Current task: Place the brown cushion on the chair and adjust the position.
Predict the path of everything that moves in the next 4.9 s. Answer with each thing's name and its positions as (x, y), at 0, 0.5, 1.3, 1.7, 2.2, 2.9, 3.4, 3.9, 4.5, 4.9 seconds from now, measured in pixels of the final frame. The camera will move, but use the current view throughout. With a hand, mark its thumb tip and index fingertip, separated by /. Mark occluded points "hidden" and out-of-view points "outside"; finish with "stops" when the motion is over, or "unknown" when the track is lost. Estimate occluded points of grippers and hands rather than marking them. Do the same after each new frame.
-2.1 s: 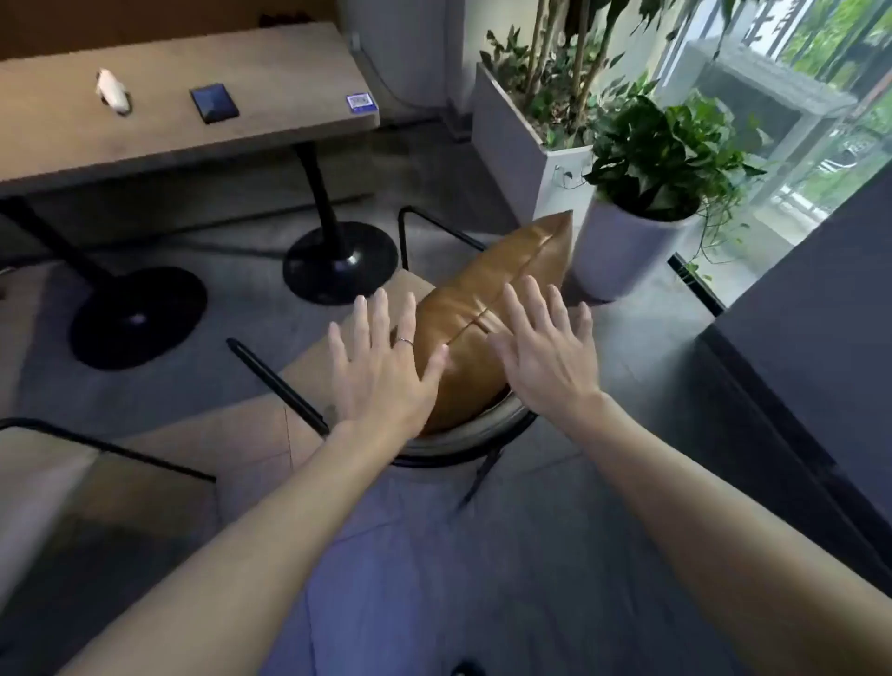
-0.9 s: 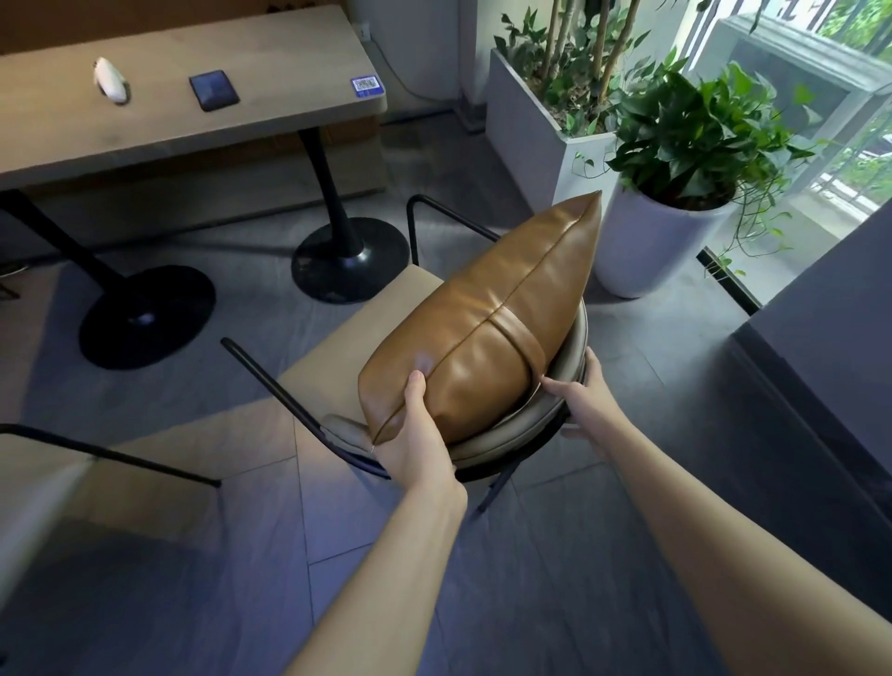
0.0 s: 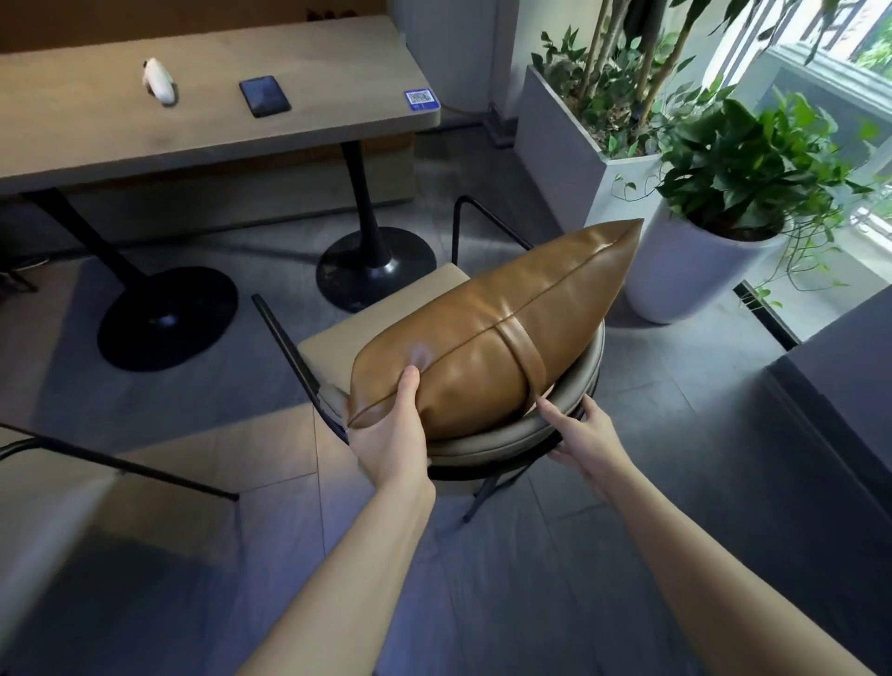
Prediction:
brown leather cushion: (491, 334) (423, 298) (391, 262) (354, 235) (343, 215) (341, 211) (334, 211) (329, 212) (342, 220) (338, 211)
beige chair with black metal frame: (438, 379) (401, 355) (387, 326) (365, 305) (361, 289) (364, 295) (357, 298) (349, 300) (355, 312) (347, 306)
left hand: (412, 354)/(378, 392) (335, 306)/(294, 352) (299, 249)/(257, 300) (264, 210)/(228, 253) (254, 197)/(220, 231) (336, 222)/(298, 284) (335, 171)/(314, 258) (336, 195)/(312, 264) (346, 209)/(326, 278) (342, 207)/(326, 271)
right hand: (531, 394)/(545, 392) (457, 362)/(484, 361) (417, 321)/(459, 326) (367, 283)/(436, 300) (350, 262)/(414, 284) (409, 261)/(437, 281) (429, 236)/(458, 235) (425, 232)/(453, 232) (440, 242)/(456, 242) (434, 230)/(458, 227)

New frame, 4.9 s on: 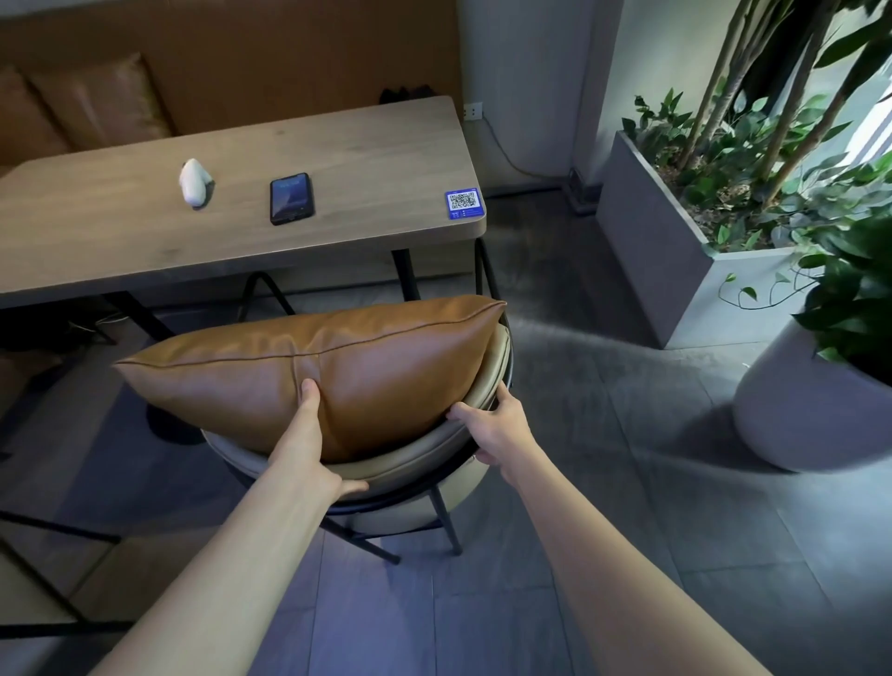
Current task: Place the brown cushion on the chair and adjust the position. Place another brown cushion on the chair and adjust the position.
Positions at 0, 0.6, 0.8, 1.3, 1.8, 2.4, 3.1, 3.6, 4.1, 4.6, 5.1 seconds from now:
brown leather cushion: (315, 374) (313, 370) (313, 369) (342, 355) stops
beige chair with black metal frame: (31, 602) (31, 602) (31, 602) (31, 602) (31, 602) (31, 602) (31, 602) outside outside outside outside
left hand: (312, 380)/(295, 446) (311, 366)/(280, 438) (306, 380)/(284, 434) (97, 494)/(110, 465) unknown
right hand: (442, 406)/(486, 382) (441, 408)/(495, 382) (439, 406)/(491, 388) (238, 468)/(271, 450) unknown

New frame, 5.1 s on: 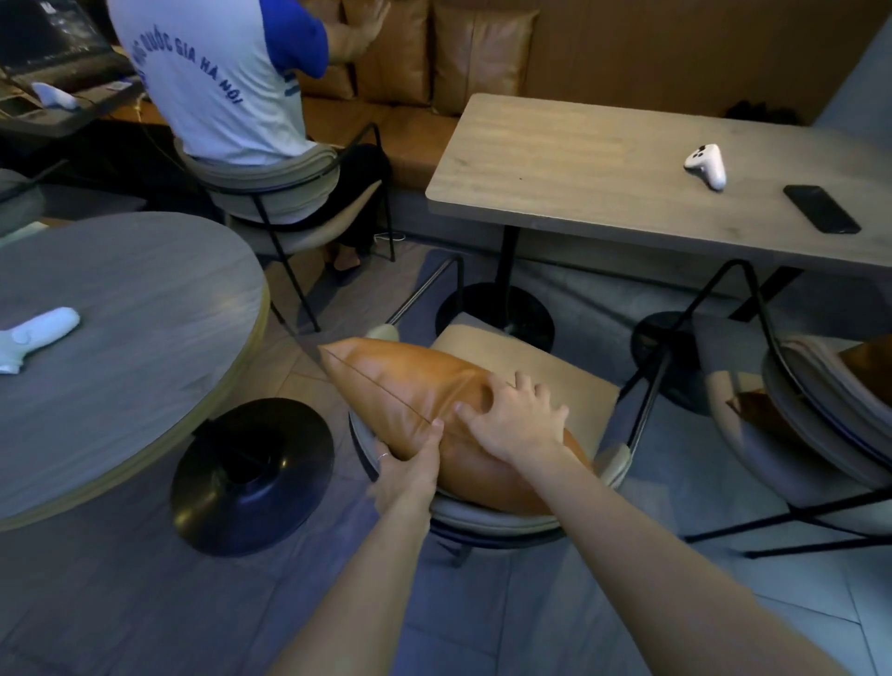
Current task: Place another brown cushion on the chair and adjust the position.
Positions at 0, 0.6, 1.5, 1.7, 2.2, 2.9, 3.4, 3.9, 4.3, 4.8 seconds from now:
brown leather cushion: (449, 421) (500, 396) (502, 400) (504, 403) (508, 403) (489, 410) (491, 408) (505, 394) (514, 364) (520, 340)
beige chair with black metal frame: (495, 435) (515, 426) (505, 426) (503, 427) (506, 428) (482, 433) (480, 430) (489, 416) (495, 389) (496, 363)
left hand: (445, 412)/(383, 435) (473, 374)/(413, 403) (423, 349)/(402, 369) (419, 359)/(399, 373) (431, 335)/(423, 349) (392, 362)/(381, 371) (385, 360)/(383, 366) (403, 352)/(395, 355) (419, 318)/(412, 328) (425, 293)/(411, 309)
right hand: (461, 400)/(491, 381) (585, 385)/(614, 389) (580, 400)/(617, 439) (579, 415)/(607, 444) (569, 434)/(621, 450) (550, 434)/(598, 438) (562, 429)/(588, 441) (570, 412)/(591, 425) (576, 380)/(593, 393) (577, 353)/(597, 370)

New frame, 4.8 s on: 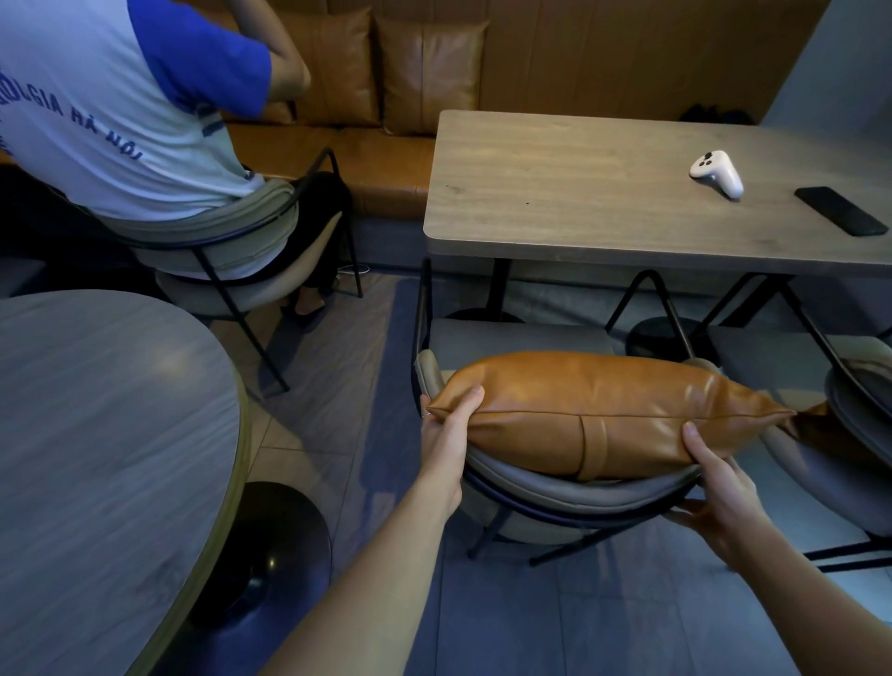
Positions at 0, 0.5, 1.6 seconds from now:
left hand: (487, 379)/(444, 386) (470, 389)/(444, 394) (454, 382)/(446, 391)
right hand: (681, 425)/(691, 435) (664, 432)/(733, 356) (466, 463)/(458, 367)

